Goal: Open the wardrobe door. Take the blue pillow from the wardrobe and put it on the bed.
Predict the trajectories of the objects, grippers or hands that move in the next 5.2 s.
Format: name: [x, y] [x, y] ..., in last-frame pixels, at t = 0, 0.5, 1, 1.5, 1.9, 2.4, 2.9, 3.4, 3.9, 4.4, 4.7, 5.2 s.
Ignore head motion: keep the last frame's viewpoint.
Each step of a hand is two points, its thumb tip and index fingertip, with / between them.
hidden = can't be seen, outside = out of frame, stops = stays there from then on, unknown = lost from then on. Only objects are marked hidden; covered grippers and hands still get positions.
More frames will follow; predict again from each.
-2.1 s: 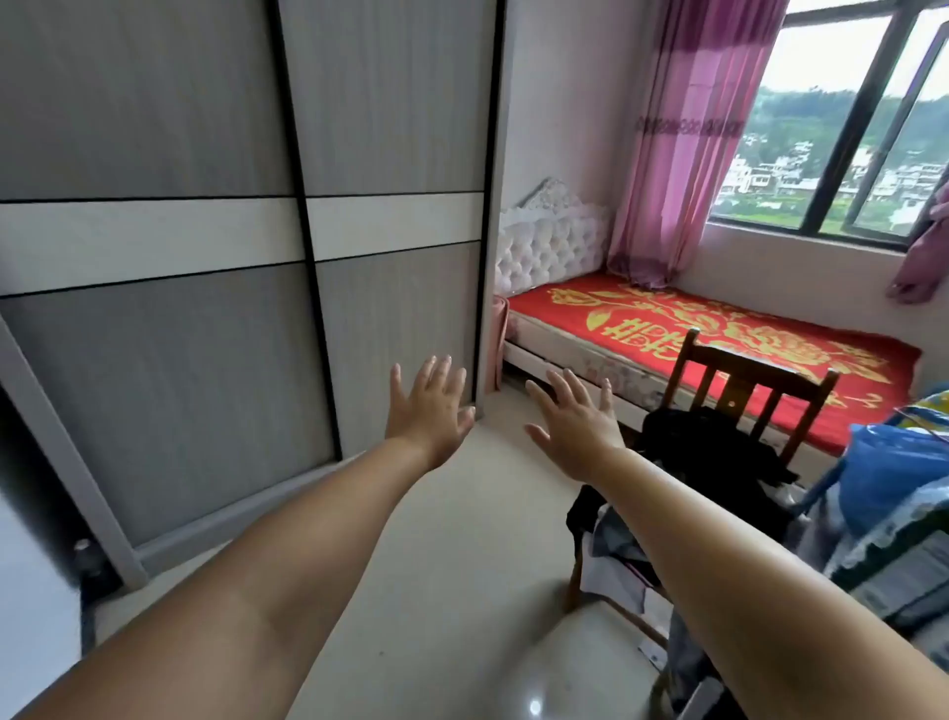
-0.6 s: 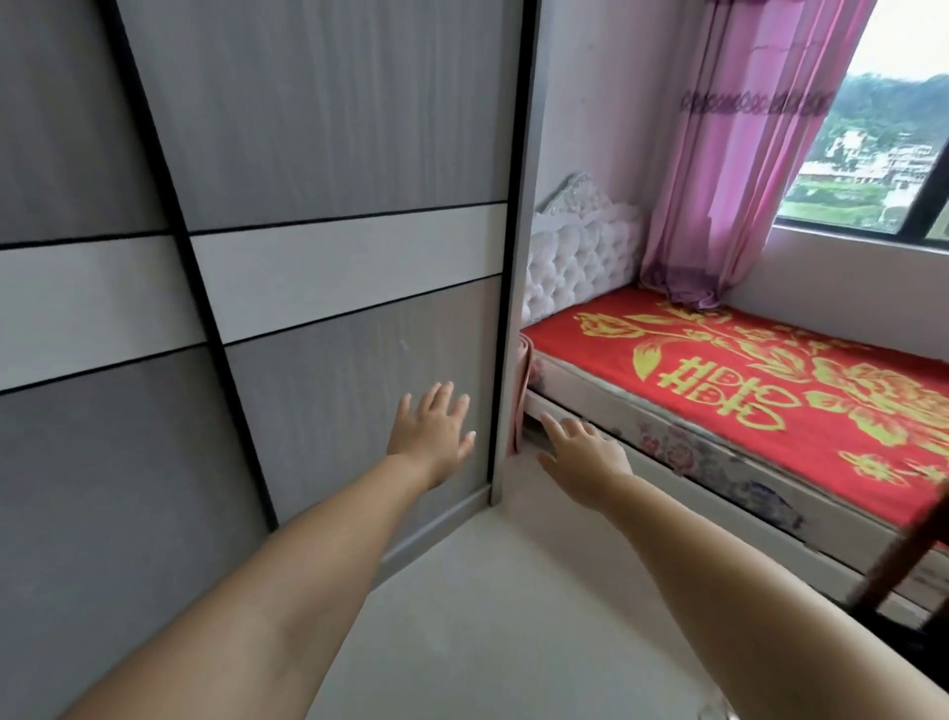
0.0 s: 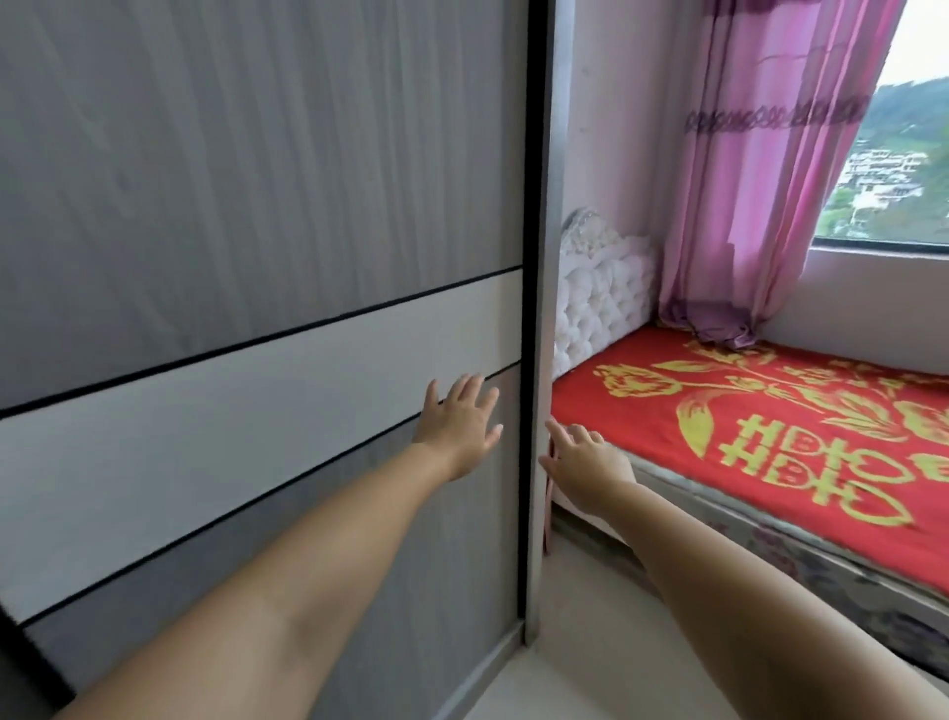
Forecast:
grey sliding wardrobe door with white stripe: [304, 393] [304, 393] [402, 317] [322, 350] [186, 406] outside outside outside outside hidden hidden hidden
blue pillow with butterfly: hidden hidden hidden hidden hidden [368, 504] [368, 504] [368, 504] [368, 504] [368, 504] [368, 504] [341, 515]
left hand: [497, 420]/[491, 383] [506, 313]/[520, 295] [516, 305]/[524, 296] [466, 320]/[470, 314] [381, 360]/[381, 359] [217, 458]/[216, 442] [25, 520]/[48, 509] [269, 516]/[260, 498] [386, 525]/[372, 510] [350, 532]/[340, 522] [329, 542]/[318, 523] [323, 583]/[297, 565]
right hand: [540, 454]/[548, 415] [510, 340]/[529, 337] [507, 339]/[528, 348] [467, 363]/[482, 364] [385, 403]/[395, 401] [240, 491]/[267, 488] [81, 565]/[131, 572] [345, 480]/[346, 480] [438, 494]/[433, 482] [396, 503]/[394, 494] [369, 510]/[360, 494] [369, 545]/[362, 523]

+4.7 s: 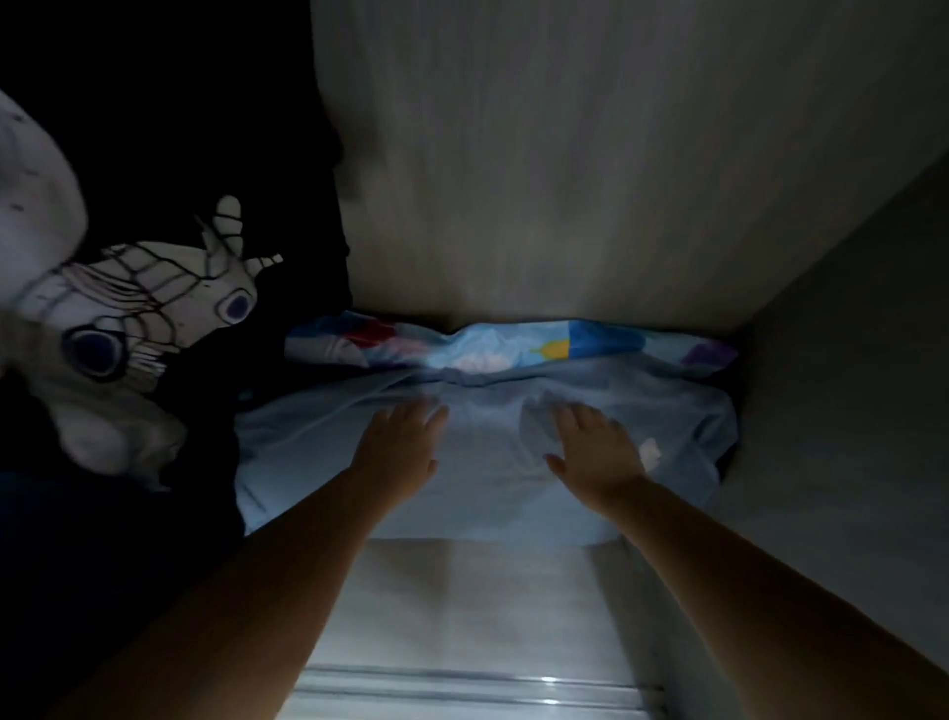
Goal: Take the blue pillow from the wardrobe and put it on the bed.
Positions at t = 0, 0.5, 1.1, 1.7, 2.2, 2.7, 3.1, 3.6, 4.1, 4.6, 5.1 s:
blue pillow with butterfly: [489, 453] [470, 472] [498, 538] outside hidden hidden hidden hidden hidden hidden hidden
left hand: [437, 454]/[445, 397] [411, 477]/[398, 413] [427, 467]/[424, 447] outside unknown
right hand: [545, 449]/[554, 395] [512, 478]/[530, 424] [569, 527]/[572, 484] outside unknown

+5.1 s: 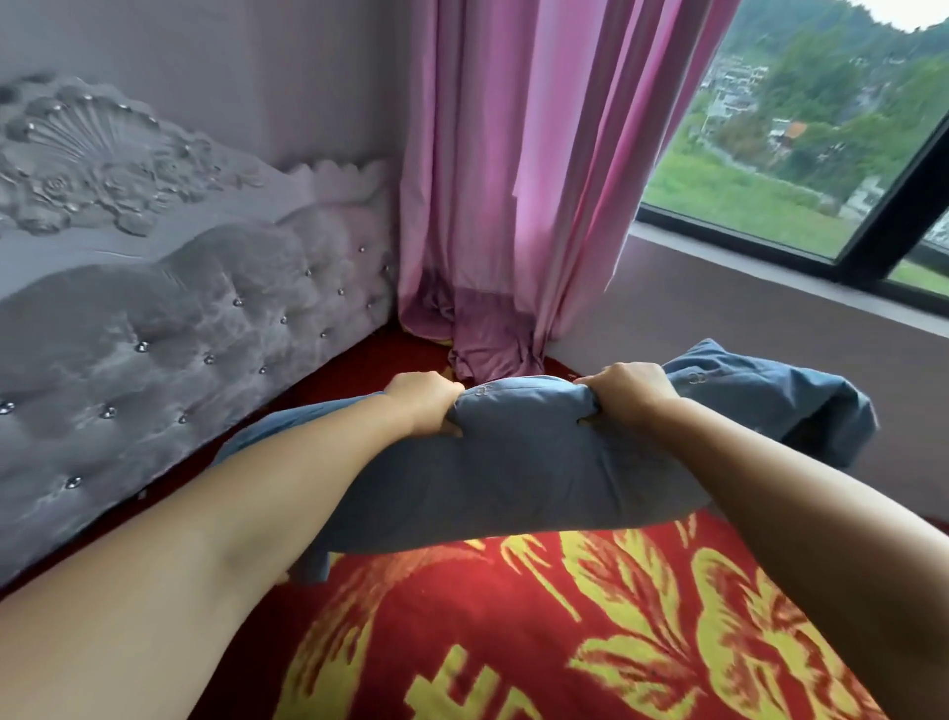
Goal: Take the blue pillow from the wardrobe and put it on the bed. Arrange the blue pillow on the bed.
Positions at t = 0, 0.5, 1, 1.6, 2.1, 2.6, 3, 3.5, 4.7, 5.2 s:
blue pillow with butterfly: [522, 460] [401, 386] [427, 345] [433, 333] [419, 299] [414, 333] [415, 344] [416, 345] [406, 351] [406, 351]
left hand: [464, 431]/[452, 405] [366, 360]/[367, 339] [390, 337]/[383, 324] [395, 332]/[383, 329] [391, 306]/[383, 305] [377, 315]/[359, 311] [387, 343]/[366, 351] [387, 351]/[366, 342] [388, 213]/[380, 211] [462, 232]/[451, 231]
right hand: [568, 412]/[574, 391] [455, 368]/[474, 360] [468, 312]/[479, 299] [455, 302]/[459, 290] [441, 274]/[446, 267] [411, 294]/[400, 284] [428, 311]/[422, 298] [426, 309]/[421, 300] [452, 232]/[441, 221] [518, 228]/[512, 223]

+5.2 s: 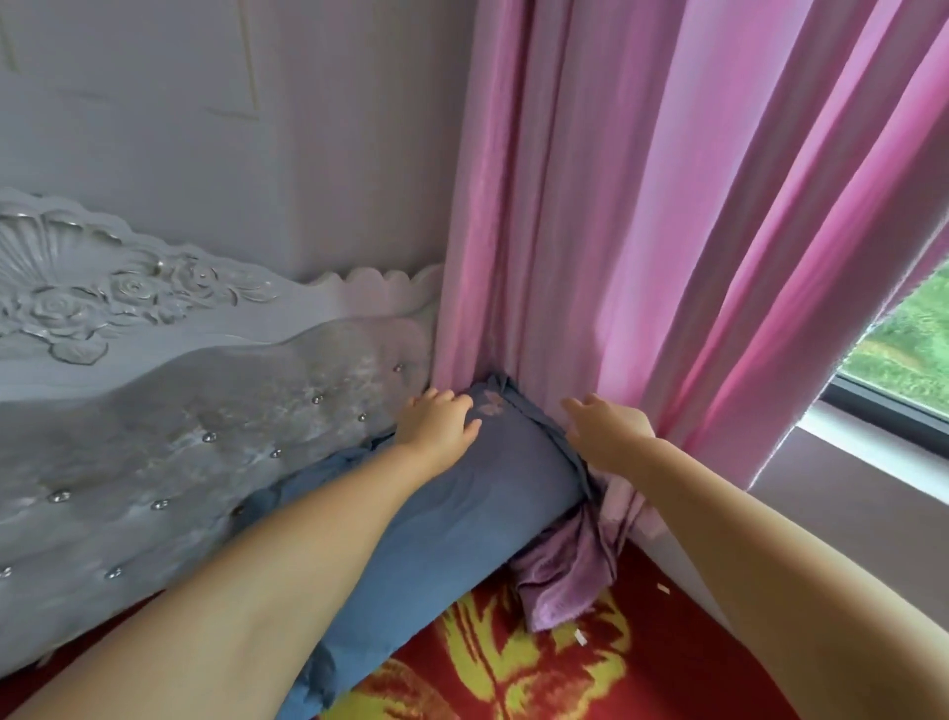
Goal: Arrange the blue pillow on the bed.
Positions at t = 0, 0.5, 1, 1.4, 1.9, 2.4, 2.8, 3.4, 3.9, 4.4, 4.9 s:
left hand: [476, 417]/[465, 408] [240, 476]/[240, 459] [260, 566]/[270, 539] [300, 639]/[301, 608] [106, 714]/[109, 678] outside outside outside unknown
right hand: [572, 423]/[567, 406] [415, 471]/[415, 442] [370, 594]/[385, 569] [456, 681]/[470, 651] [281, 672]/[296, 633] outside/[65, 697] outside outside unknown

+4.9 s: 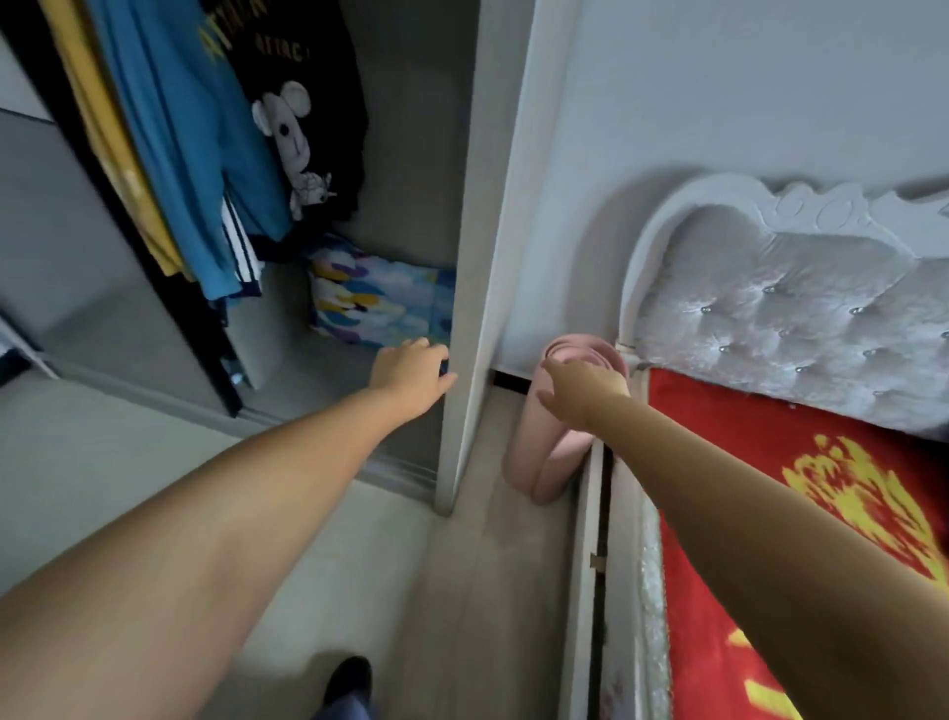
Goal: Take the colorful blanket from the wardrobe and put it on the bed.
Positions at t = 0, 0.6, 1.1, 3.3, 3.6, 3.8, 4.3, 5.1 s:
colorful patterned folded blanket: [385, 301] [385, 301] [385, 301] [386, 281] [366, 291] [358, 307] [305, 463] [589, 600]
left hand: [454, 370]/[444, 358] [277, 284]/[278, 272] [351, 244]/[353, 241] unknown
right hand: [542, 386]/[546, 366] [346, 304]/[350, 296] [394, 253]/[405, 252] [407, 290]/[428, 295] [380, 308]/[403, 319] [377, 332]/[395, 343] [313, 527]/[340, 540] outside

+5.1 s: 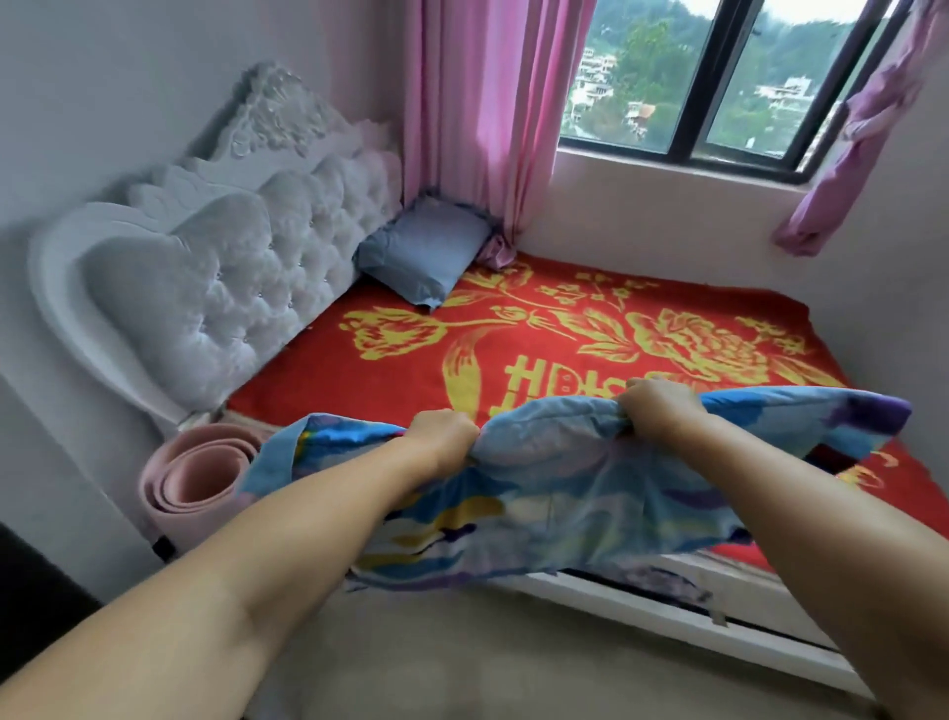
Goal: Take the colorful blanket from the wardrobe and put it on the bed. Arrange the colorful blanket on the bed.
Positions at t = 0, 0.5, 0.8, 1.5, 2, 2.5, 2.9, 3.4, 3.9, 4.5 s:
colorful patterned folded blanket: [552, 482] [465, 315] [433, 293] [368, 333] [361, 358] [368, 350] [365, 341] [365, 344] [373, 345] [373, 345]
left hand: [467, 448]/[465, 447] [422, 315]/[409, 317] [390, 298]/[384, 302] [319, 338]/[310, 339] [326, 349]/[313, 338] [339, 325]/[325, 329] [332, 324]/[315, 325] [318, 330]/[310, 323] [371, 257]/[370, 254] [417, 218]/[410, 212]
right hand: [625, 416]/[620, 413] [502, 254]/[498, 258] [452, 248]/[451, 250] [359, 304]/[353, 297] [385, 359]/[393, 348] [406, 357]/[425, 360] [408, 341]/[431, 342] [405, 351]/[428, 352] [412, 270]/[419, 270] [462, 220]/[467, 207]

